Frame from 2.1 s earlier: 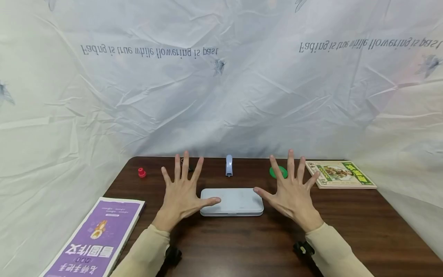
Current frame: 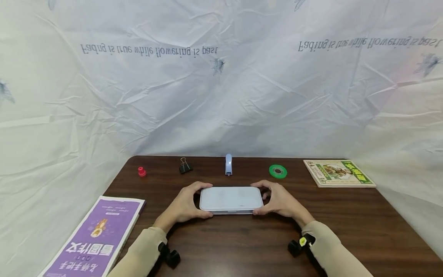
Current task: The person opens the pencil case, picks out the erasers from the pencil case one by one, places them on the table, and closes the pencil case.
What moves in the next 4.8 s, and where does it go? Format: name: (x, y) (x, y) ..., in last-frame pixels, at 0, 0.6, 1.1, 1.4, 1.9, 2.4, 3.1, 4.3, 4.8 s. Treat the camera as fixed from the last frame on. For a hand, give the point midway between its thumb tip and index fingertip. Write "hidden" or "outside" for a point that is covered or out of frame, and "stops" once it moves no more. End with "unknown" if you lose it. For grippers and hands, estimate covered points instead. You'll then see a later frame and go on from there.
black eraser: hidden (250, 191) (250, 191) (250, 191) (250, 191) (250, 191) (250, 191) (298, 178) (304, 196)
left hand: (213, 201) (211, 198) (208, 193) (211, 199) stops
right hand: (254, 199) (257, 183) (258, 179) (258, 178) (264, 168) (251, 186) (249, 193) (299, 181) (306, 198)

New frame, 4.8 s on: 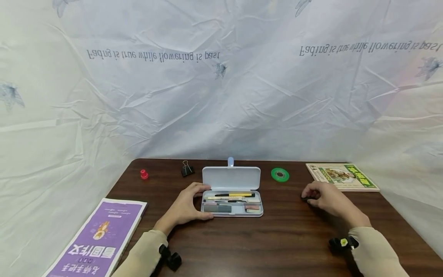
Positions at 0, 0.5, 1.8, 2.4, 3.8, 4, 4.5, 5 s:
white eraser: (253, 199) (253, 199) hidden (249, 200) (310, 205) (312, 213) (311, 215) (314, 216)
right hand: (308, 201) (308, 202) (251, 205) (250, 205) (311, 208) (311, 215) (309, 215) (289, 180)

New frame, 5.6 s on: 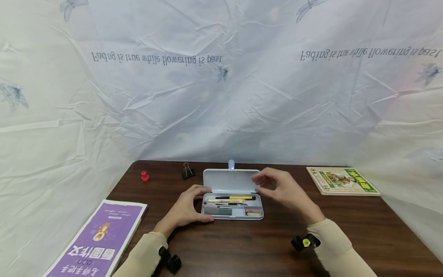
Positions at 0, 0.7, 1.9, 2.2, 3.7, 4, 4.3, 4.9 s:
pink eraser: (253, 210) (250, 209) (284, 184) (281, 193) hidden hidden (283, 200) (283, 200)
right hand: (256, 187) (248, 212) (286, 187) (282, 196) (263, 195) (254, 208) (250, 215) (254, 208)

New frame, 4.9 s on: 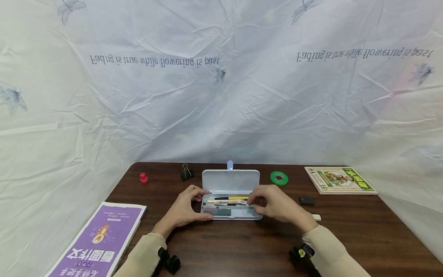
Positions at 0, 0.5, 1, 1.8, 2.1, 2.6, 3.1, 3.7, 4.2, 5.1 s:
white eraser with green label: (251, 205) (276, 189) (284, 206) (289, 217) stops
blue-gray eraser: (224, 212) (224, 212) (224, 212) (224, 212) (224, 212) (224, 212) (224, 212) (221, 212) (222, 212) (255, 181)
right hand: (253, 208) (278, 191) (286, 209) (284, 202) (279, 182) (248, 177) (226, 192) (221, 213) (221, 213) (257, 182)

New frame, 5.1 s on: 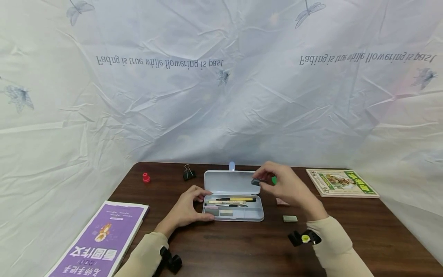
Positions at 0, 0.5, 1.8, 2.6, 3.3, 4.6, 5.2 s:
blue-gray eraser: (257, 182) (283, 182) (319, 230) (322, 234) stops
right hand: (259, 183) (285, 185) (320, 237) (313, 217) (277, 185) (225, 213) (227, 212)

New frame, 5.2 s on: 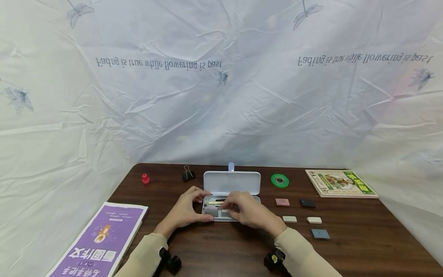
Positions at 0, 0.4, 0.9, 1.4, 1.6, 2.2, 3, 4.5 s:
white eraser with green label: (225, 211) (244, 191) (279, 183) (314, 195) (322, 209) (327, 245) (328, 256) hidden
right hand: (226, 213) (243, 193) (281, 186) (316, 200) (325, 214) (330, 250) (325, 261) (239, 176)

